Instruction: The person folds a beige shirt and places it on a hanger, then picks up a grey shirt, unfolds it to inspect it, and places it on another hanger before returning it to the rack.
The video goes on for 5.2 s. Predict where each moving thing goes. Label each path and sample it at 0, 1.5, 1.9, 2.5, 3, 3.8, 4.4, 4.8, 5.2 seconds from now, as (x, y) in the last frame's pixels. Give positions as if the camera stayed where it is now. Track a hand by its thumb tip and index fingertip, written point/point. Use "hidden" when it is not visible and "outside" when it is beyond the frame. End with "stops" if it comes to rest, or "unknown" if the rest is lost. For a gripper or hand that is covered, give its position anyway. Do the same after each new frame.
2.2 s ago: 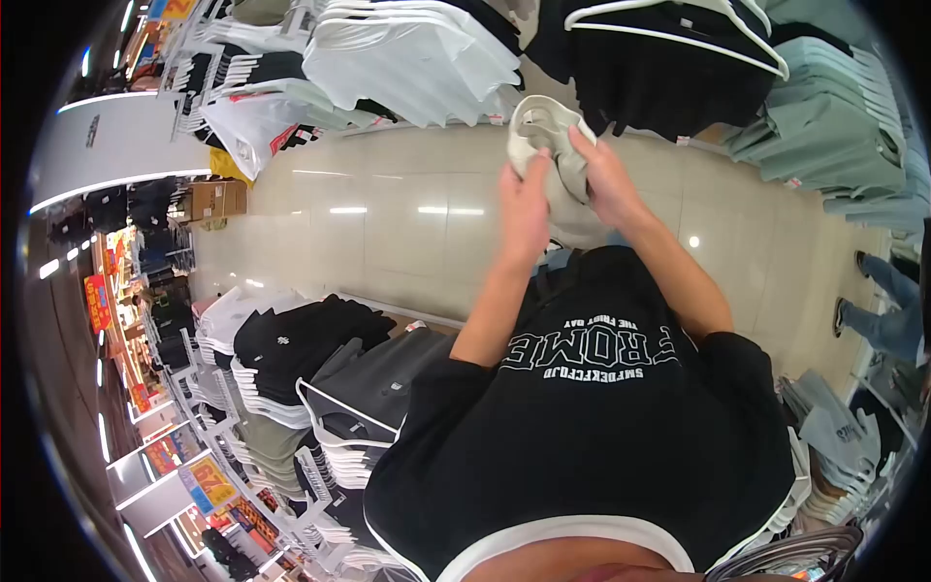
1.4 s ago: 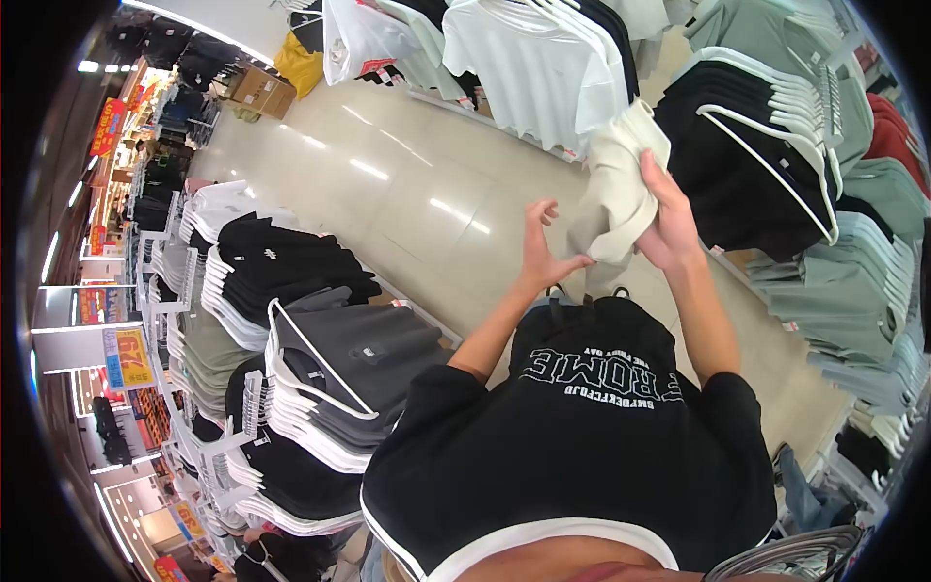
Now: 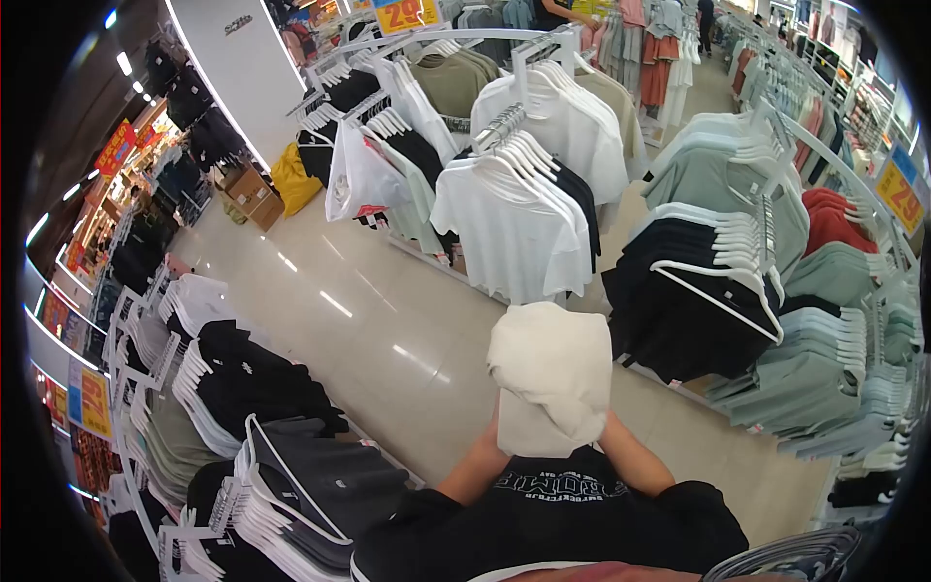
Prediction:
beige shirt: (550, 375) (406, 239) (376, 224) (352, 164) (327, 178) (345, 166) (358, 167) (346, 171) (346, 171)
white plastic bag with red print: (362, 178) (362, 178) (362, 178) (362, 178) (389, 169) (370, 197) (389, 204) (398, 194) (387, 184)
left hand: (539, 373)/(537, 355) (403, 242)/(395, 240) (361, 232)/(356, 231) (308, 199)/(310, 202) (323, 197)/(330, 195) (312, 187)/(314, 191) (316, 195)/(318, 199) (322, 199)/(329, 203) (350, 215)/(362, 223)
right hand: (582, 347)/(548, 346) (427, 227)/(420, 232) (389, 221)/(386, 219) (344, 169)/(353, 165) (327, 173)/(332, 168) (347, 157)/(357, 144) (359, 156)/(367, 155) (316, 187)/(322, 175) (335, 218)/(349, 213)

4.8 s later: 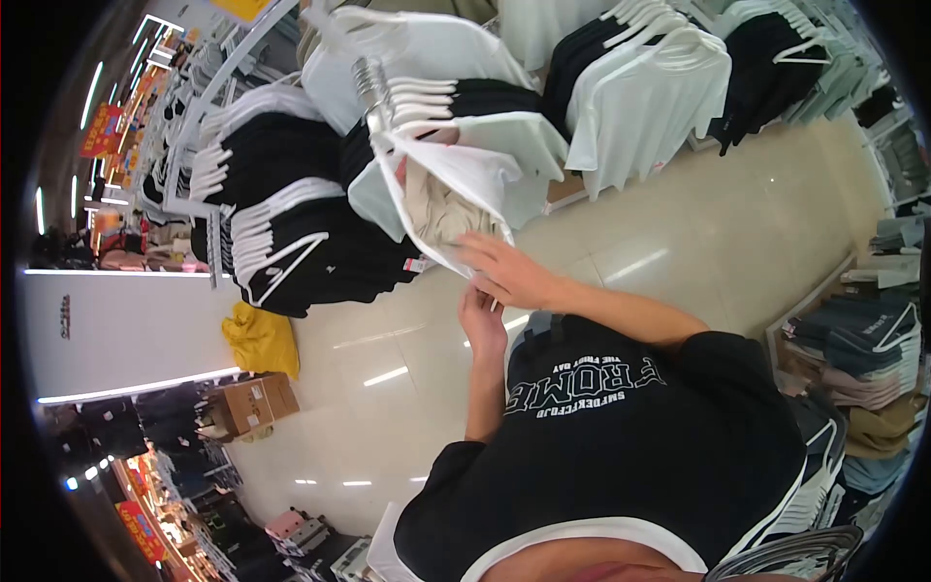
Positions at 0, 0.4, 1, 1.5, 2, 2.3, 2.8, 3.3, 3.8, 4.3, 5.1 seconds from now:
white plastic bag with red print: (454, 196) (416, 207) (416, 207) (416, 207) (416, 207) (416, 207) hidden hidden hidden hidden hidden
left hand: (468, 287)/(480, 280) (614, 235)/(628, 228) (652, 219)/(679, 239) (694, 209)/(719, 241) (800, 210)/(799, 227) (849, 217)/(841, 230) (868, 197)/(864, 212) (889, 172)/(887, 187) (915, 194)/(911, 202) unknown
right hand: (477, 278)/(463, 250) (630, 258)/(622, 232) (657, 269)/(655, 259) (696, 227)/(689, 239) (793, 208)/(788, 226) (840, 210)/(831, 223) (859, 190)/(852, 201) (881, 169)/(878, 181) (910, 189)/(906, 197) unknown

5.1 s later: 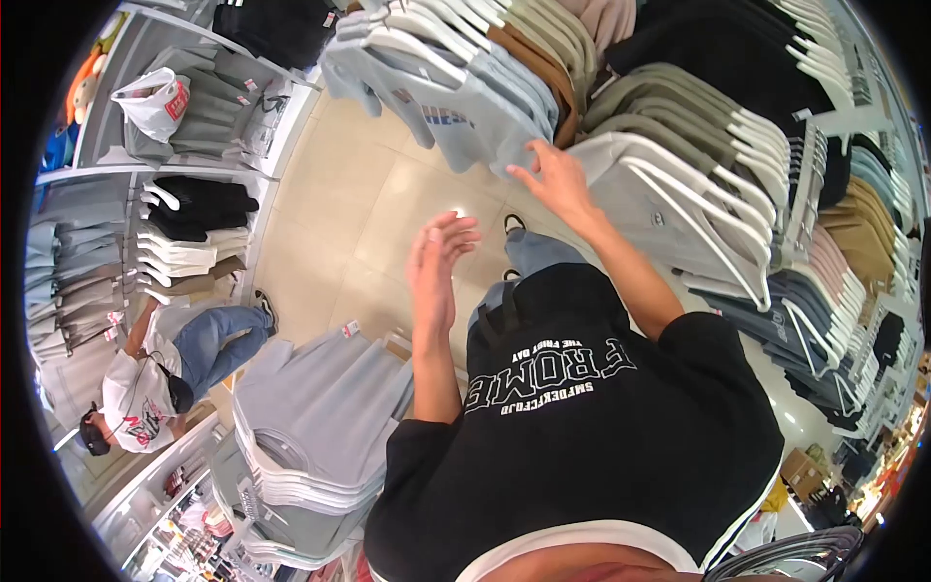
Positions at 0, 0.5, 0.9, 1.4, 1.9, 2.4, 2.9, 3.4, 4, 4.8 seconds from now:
light grey printed shirt: (429, 105) (429, 105) (466, 138) (484, 140) (483, 148) (475, 155) (444, 154) (487, 171) (611, 276) (623, 311)
white plastic hanger: (415, 49) (415, 49) (415, 47) (439, 61) (466, 74) (469, 85) (510, 90) (561, 57) (475, 112) (475, 112)
left hand: (434, 230)/(457, 213) (417, 94)/(421, 92) (446, 67)/(455, 66) (454, 65)/(466, 75) (460, 68)/(473, 78) (460, 72)/(472, 79) (474, 61)/(484, 74) (475, 24)/(487, 46) (525, 151)/(527, 162) (619, 162)/(641, 170)
right hand: (514, 170)/(532, 154) (503, 137)/(518, 131) (533, 130)/(546, 123) (572, 169)/(575, 172) (591, 186)/(594, 188) (577, 208)/(580, 212) (537, 219)/(540, 222) (586, 230)/(586, 235) (700, 308)/(693, 304) (736, 475)/(740, 455)

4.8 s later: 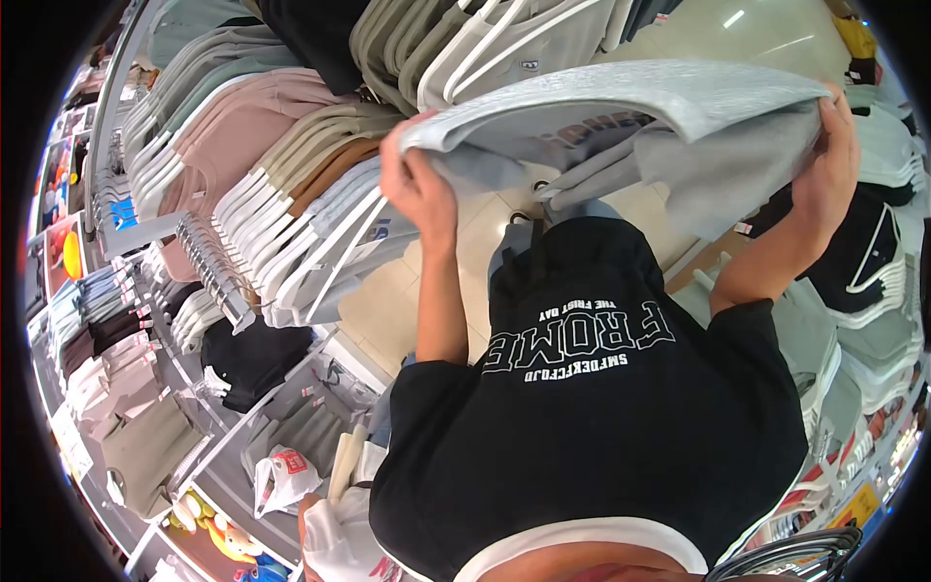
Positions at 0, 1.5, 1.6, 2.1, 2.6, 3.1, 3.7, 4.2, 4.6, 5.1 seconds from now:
light grey printed shirt: (626, 124) (558, 139) (559, 131) (575, 124) (588, 154) (626, 146) (611, 130) (732, 140) (783, 164) (802, 144)
left hand: (409, 142)/(422, 118) (349, 127)/(362, 119) (379, 111)/(395, 101) (439, 78)/(473, 65) (509, 116)/(509, 102) (532, 111)/(519, 98) (628, 167)/(617, 159) (627, 209)/(597, 144) (706, 105)/(689, 86) (817, 105)/(816, 114)
right hand: (829, 103)/(806, 83) (661, 52)/(625, 46) (660, 49)/(625, 46) (664, 60)/(632, 64) (677, 80)/(648, 75) (715, 109)/(685, 105) (610, 152)/(590, 143) (756, 131)/(715, 103) (852, 209)/(842, 169) (807, 157)/(786, 136)

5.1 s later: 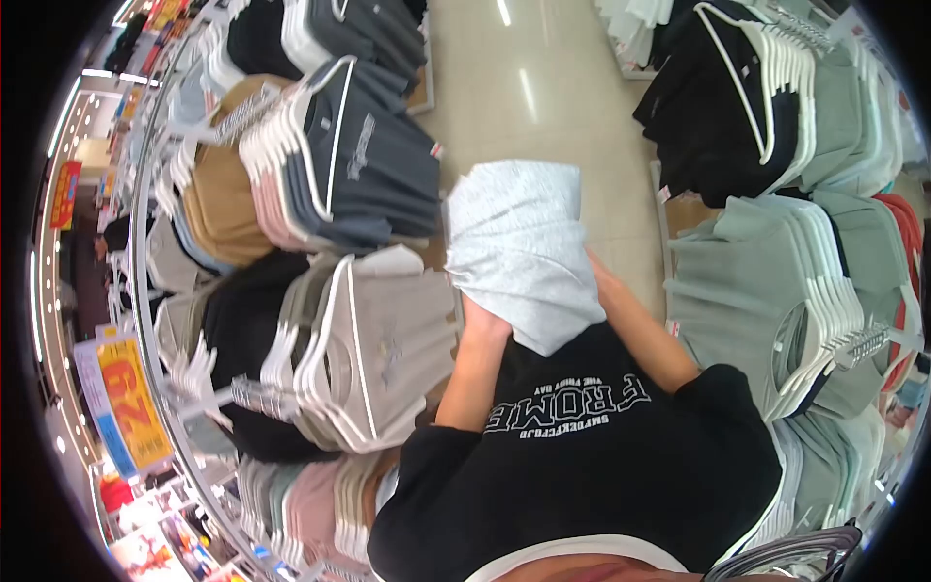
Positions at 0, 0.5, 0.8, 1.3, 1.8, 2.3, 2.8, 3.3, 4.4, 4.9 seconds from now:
light grey printed shirt: (521, 250) (517, 114) (513, 57) outside outside outside outside outside outside outside
left hand: (463, 243)/(491, 215) (477, 81)/(464, 65) (466, 43)/(470, 38) outside outside outside outside outside outside outside
right hand: (549, 228)/(524, 231) (518, 105)/(502, 109) (521, 33)/(510, 39) outside outside unknown

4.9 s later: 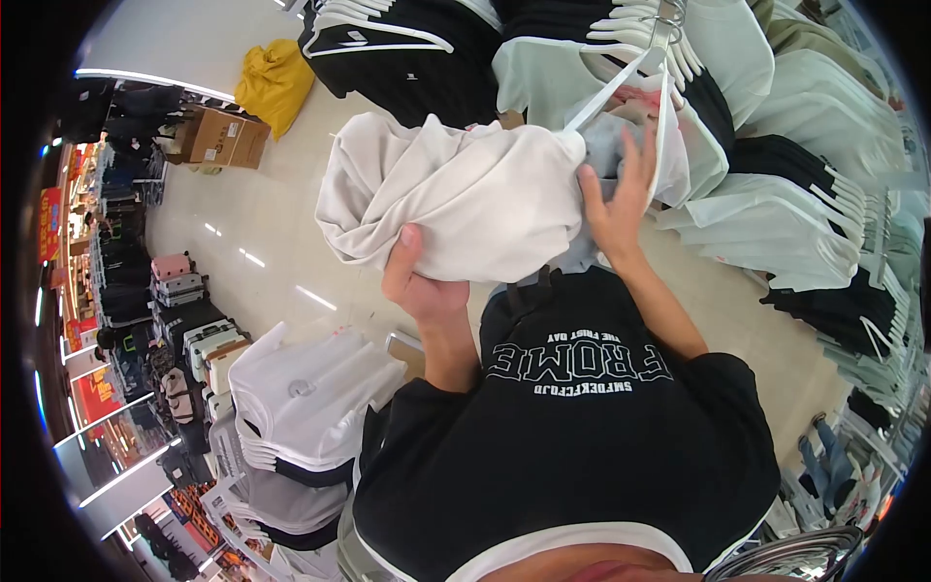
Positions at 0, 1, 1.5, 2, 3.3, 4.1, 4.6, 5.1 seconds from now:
off-white shirt: (448, 199) (492, 221) (488, 235) (502, 200) (378, 295) (459, 233) (471, 192) (423, 244)
left hand: (405, 231)/(400, 181) (342, 252)/(385, 154) (377, 236)/(439, 165) (417, 278)/(423, 204) (308, 321)/(308, 248) (405, 237)/(399, 214) (482, 249)/(427, 227) (369, 253)/(373, 220)
right hand: (598, 165)/(628, 124) (596, 271)/(570, 189) (565, 231)/(558, 224) (622, 96)/(588, 82) (469, 232)/(453, 172) (451, 157)/(421, 180) (495, 117)/(444, 130) (461, 142)/(437, 152)

